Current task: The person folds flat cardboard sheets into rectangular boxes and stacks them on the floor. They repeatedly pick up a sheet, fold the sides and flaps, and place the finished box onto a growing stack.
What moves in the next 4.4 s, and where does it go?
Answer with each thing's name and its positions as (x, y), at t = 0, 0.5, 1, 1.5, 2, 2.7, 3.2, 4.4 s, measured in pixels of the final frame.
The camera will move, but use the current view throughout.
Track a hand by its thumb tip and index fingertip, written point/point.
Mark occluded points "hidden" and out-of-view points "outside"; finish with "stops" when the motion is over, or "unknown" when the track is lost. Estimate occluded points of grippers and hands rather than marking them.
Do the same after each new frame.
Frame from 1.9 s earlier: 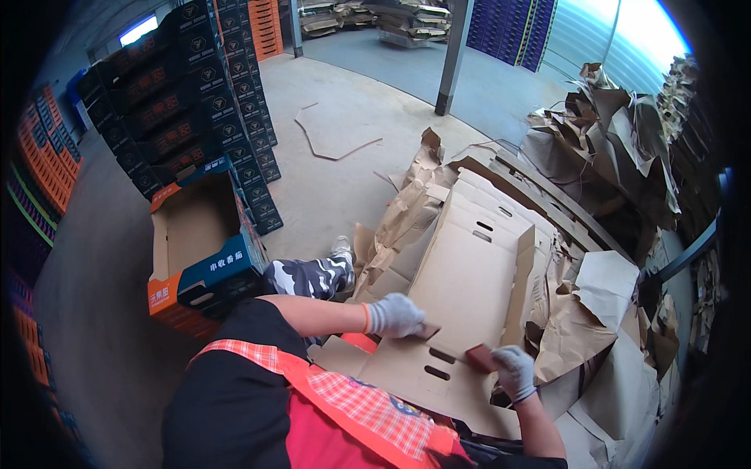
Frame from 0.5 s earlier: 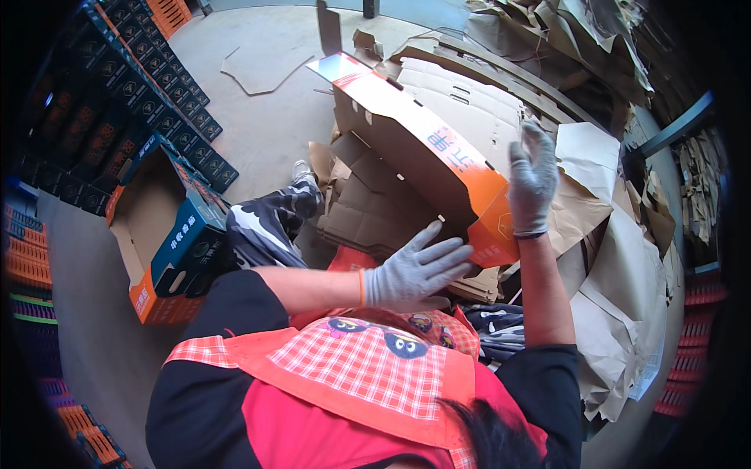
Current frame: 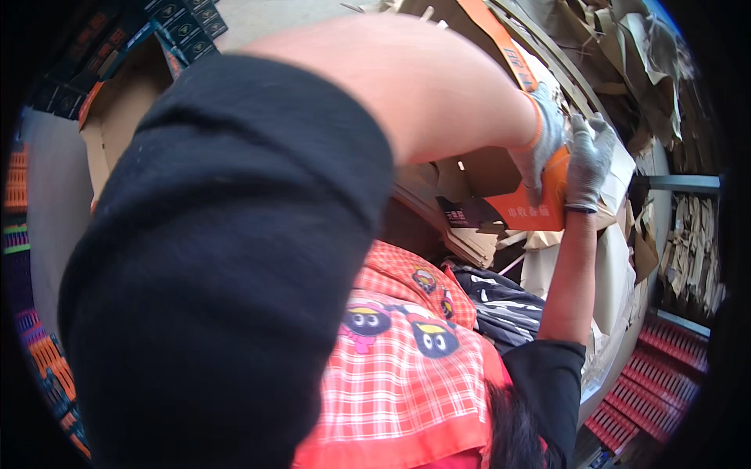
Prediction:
orange and teal cardboard box: (487, 164) (461, 100) (445, 104) (438, 114) (460, 114) (521, 122) (519, 110) (454, 166)
left hand: (530, 192)/(545, 142) (511, 201)/(529, 146) (515, 214)/(529, 157) (537, 110)/(536, 77) (430, 222)/(472, 152) (525, 253)/(532, 156) (520, 231)/(515, 147) (369, 239)/(396, 211)
right hand: (580, 122)/(587, 125) (578, 170)/(578, 169) (559, 148)/(566, 165) (509, 142)/(527, 107) (497, 178)/(489, 178) (528, 181)/(537, 176) (531, 69)/(527, 71) (476, 257)/(479, 238)

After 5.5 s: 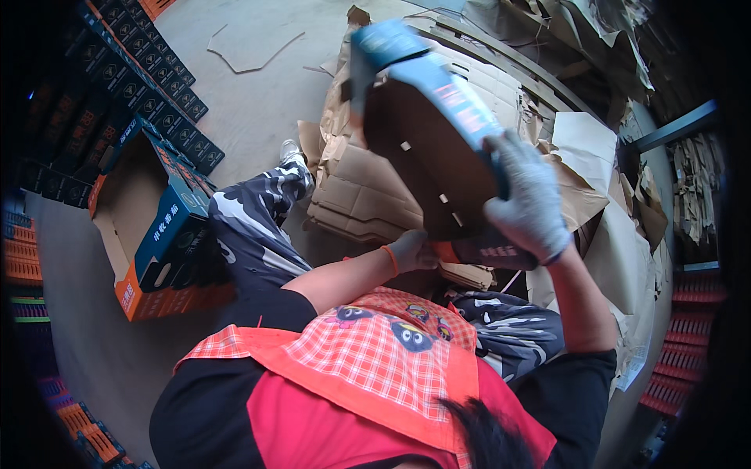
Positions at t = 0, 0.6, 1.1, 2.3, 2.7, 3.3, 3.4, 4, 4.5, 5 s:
orange and teal cardboard box: (437, 158) (405, 160) (399, 171) (489, 166) (480, 147) (405, 148) (403, 148) (394, 157) (147, 173) (105, 220)
left hand: (427, 236)/(434, 240) (481, 219)/(469, 155) (493, 221)/(481, 135) (510, 276)/(487, 176) (495, 267)/(486, 189) (380, 238)/(376, 189) (378, 229)/(376, 187) (393, 258)/(401, 228) (185, 265)/(159, 249) (216, 319)/(203, 301)
right hand: (496, 195)/(490, 139) (527, 158)/(529, 153) (479, 144)/(485, 147) (508, 218)/(521, 214) (440, 173)/(449, 172) (394, 208)/(399, 192) (390, 217)/(390, 210) (417, 235)/(412, 187) (213, 237)/(154, 171) (141, 267)/(112, 240)

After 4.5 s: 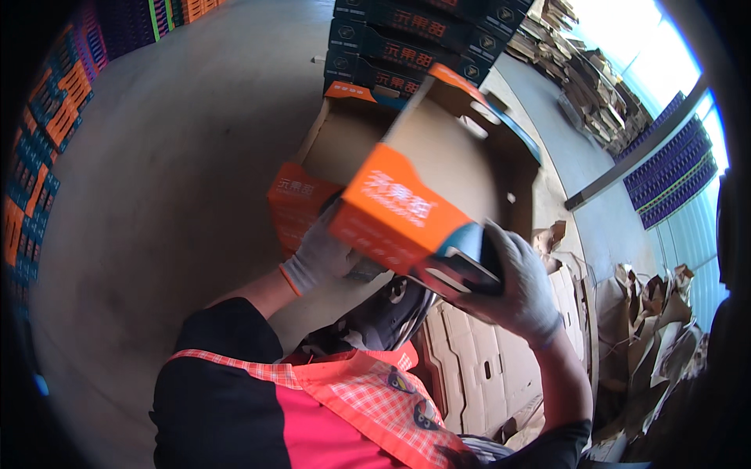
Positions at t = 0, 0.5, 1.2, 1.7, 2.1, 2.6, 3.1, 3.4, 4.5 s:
orange and teal cardboard box: (440, 182) (369, 138) (392, 143) stops
orange and teal cardboard box: (493, 346) (493, 346) (513, 345) (506, 355) (498, 357) (517, 355) (478, 378) (501, 358) (521, 341)
left hand: (366, 248)/(369, 215) (379, 325)/(393, 309) (505, 307)/(512, 278) (496, 300)/(492, 303) (489, 337)/(497, 316) (479, 342)/(477, 335) (404, 403)/(398, 386) (471, 334)/(474, 317) (509, 417)/(541, 380)
right hand: (464, 301)/(492, 228) (359, 210)/(370, 164) (511, 403)/(520, 408) (503, 416)/(501, 412) (478, 383)/(501, 379) (501, 410)/(509, 406) (420, 456)/(423, 447) (487, 407)/(499, 405) (555, 398)/(573, 396)

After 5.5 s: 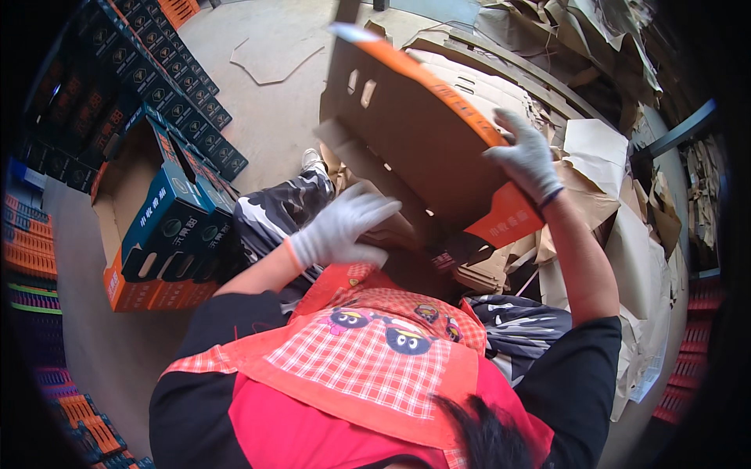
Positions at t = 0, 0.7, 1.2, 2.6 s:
orange and teal cardboard box: (411, 152) (479, 143) (466, 140) (451, 200)
left hand: (378, 256)/(391, 202) (511, 261)/(518, 181) (507, 267)/(504, 198) (402, 238)/(400, 221)
right hand: (491, 153)/(493, 120) (530, 198)/(538, 173) (451, 179)/(446, 166) (501, 238)/(508, 227)

